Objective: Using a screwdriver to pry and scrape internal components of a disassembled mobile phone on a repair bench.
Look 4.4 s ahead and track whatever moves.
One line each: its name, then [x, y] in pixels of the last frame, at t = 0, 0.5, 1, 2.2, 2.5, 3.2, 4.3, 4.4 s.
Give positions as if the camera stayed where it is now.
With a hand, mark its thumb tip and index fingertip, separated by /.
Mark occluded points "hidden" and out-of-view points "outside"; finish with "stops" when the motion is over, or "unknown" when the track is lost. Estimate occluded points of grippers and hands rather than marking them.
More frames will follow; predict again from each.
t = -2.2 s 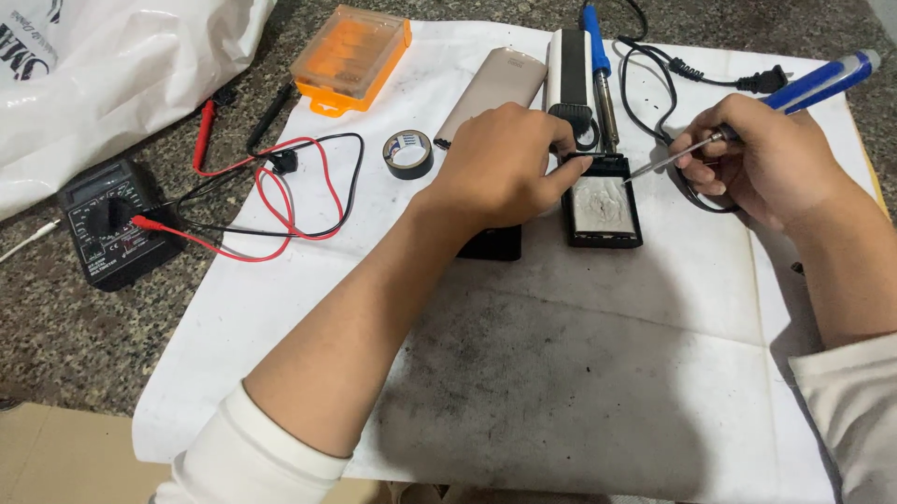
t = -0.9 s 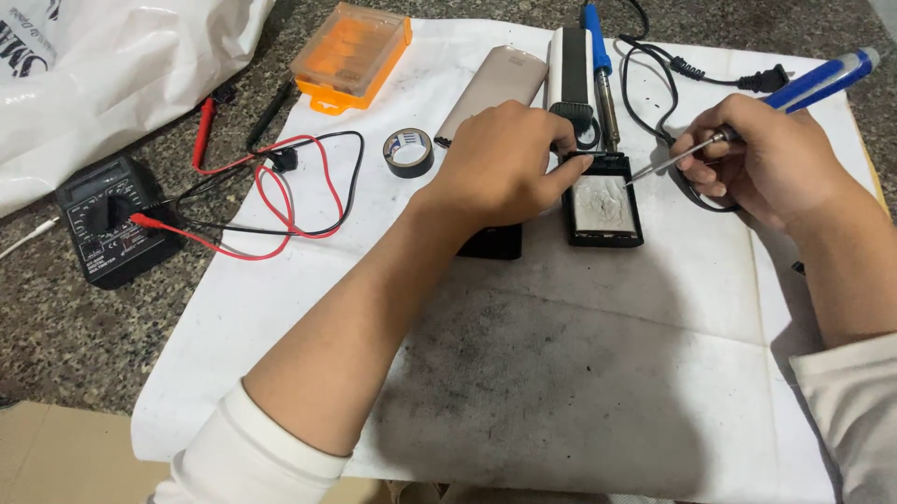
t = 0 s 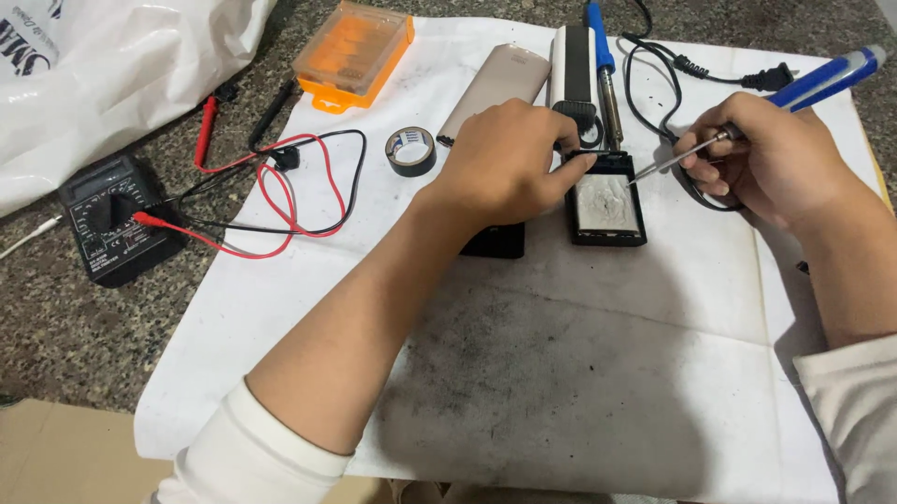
blue-handled screwdriver: [755, 116] [755, 117] [765, 112] [749, 119] [749, 118] [745, 124] [732, 132] [731, 132]
right hand: [714, 125]/[705, 143] [714, 126]/[701, 148] [726, 111]/[749, 140] [703, 133]/[699, 162] [701, 129]/[699, 161] [694, 122]/[695, 153] [683, 135]/[679, 161] [681, 134]/[677, 160]

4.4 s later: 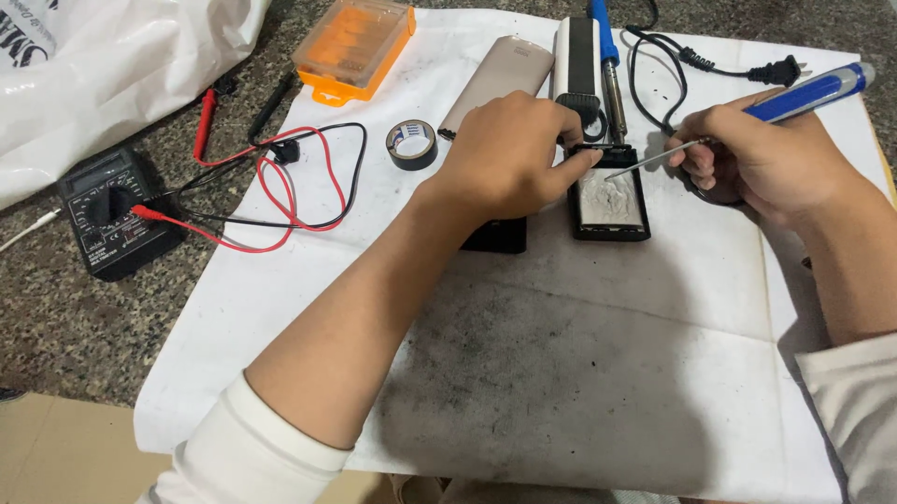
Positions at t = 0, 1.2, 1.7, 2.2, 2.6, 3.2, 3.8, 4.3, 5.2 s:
blue-handled screwdriver: [737, 125] [732, 127] [732, 131] [733, 131] [738, 124] [727, 125] [716, 130] stops
left hand: [595, 156]/[569, 156] [574, 146]/[566, 163] [572, 147]/[565, 163] [576, 149]/[571, 156] [573, 149]/[568, 160] [573, 149]/[567, 163] [573, 150]/[570, 160] [574, 148]/[570, 159] [608, 175]/[601, 158]
right hand: [686, 127]/[681, 154] [678, 132]/[676, 152] [683, 138]/[670, 161] [672, 138]/[681, 162] [659, 135]/[709, 146] [730, 89]/[689, 134] [702, 101]/[683, 132] [699, 105]/[678, 133] [699, 108]/[680, 135]

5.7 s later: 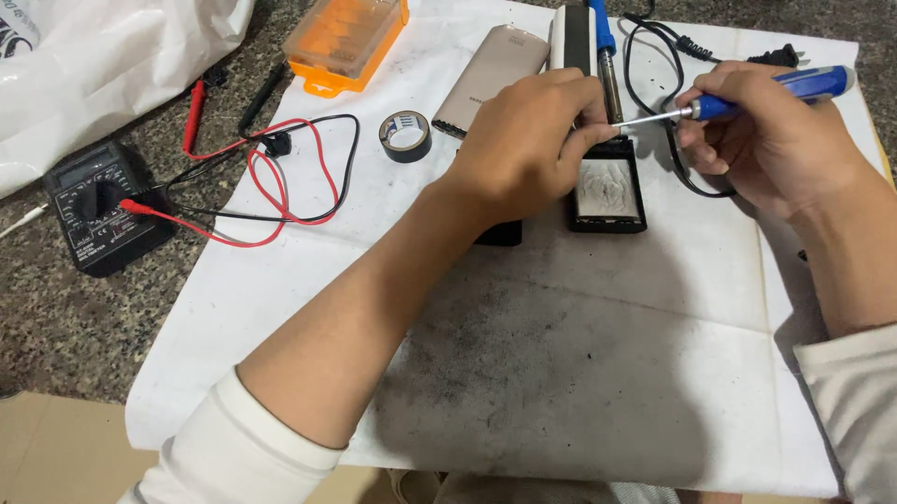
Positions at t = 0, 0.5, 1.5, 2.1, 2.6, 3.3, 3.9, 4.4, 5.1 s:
blue-handled screwdriver: [723, 104] [727, 105] [705, 122] stops
left hand: [607, 128]/[591, 134] [616, 129]/[602, 137] [584, 131]/[565, 122] [587, 138]/[569, 131] [581, 136]/[567, 134] [584, 131]/[568, 127] [586, 130]/[567, 137] stops
right hand: [703, 78]/[684, 106] [696, 73]/[702, 112] [684, 95]/[702, 129] [679, 98]/[711, 126] [674, 99]/[716, 129] [676, 93]/[715, 122] [671, 97]/[717, 126] stops

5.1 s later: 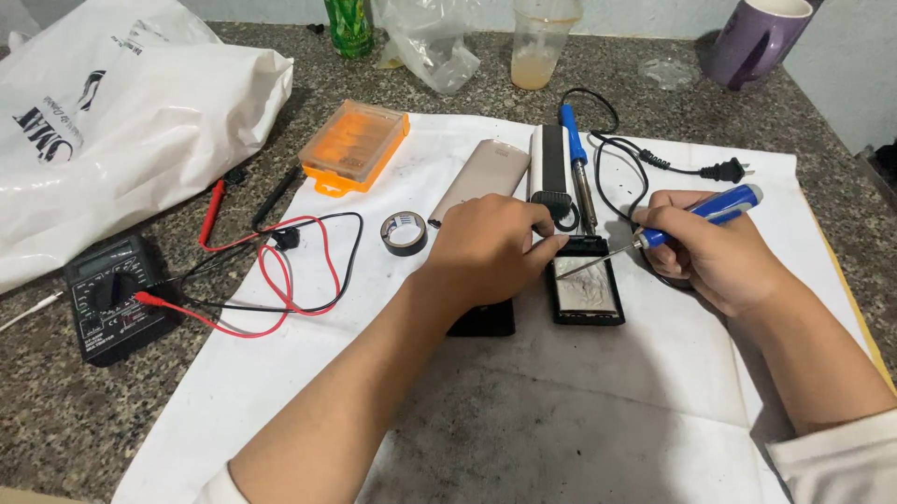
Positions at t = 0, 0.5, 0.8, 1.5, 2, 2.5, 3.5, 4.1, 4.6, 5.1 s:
blue-handled screwdriver: [659, 234] [659, 234] [658, 235] [659, 235] [659, 236] [672, 253] [677, 244] stops
opened black device with silver battery: [584, 281] [583, 283] [585, 283] [584, 283] [586, 285] [586, 301] stops
left hand: [562, 239]/[546, 243] [560, 238]/[543, 247] [561, 239]/[544, 248] [560, 239]/[544, 246] [568, 246]/[550, 248] [565, 267]/[543, 271] [571, 270]/[542, 265] [578, 266]/[546, 265] [581, 263]/[554, 265] [576, 251]/[549, 262]
right hand: [635, 214]/[670, 240] [634, 215]/[669, 240] [634, 213]/[670, 241] [635, 215]/[668, 240] [633, 215]/[668, 241] [644, 232]/[673, 265] [657, 216]/[642, 249] [659, 210]/[644, 249] [652, 211]/[641, 246] [649, 208]/[639, 245]

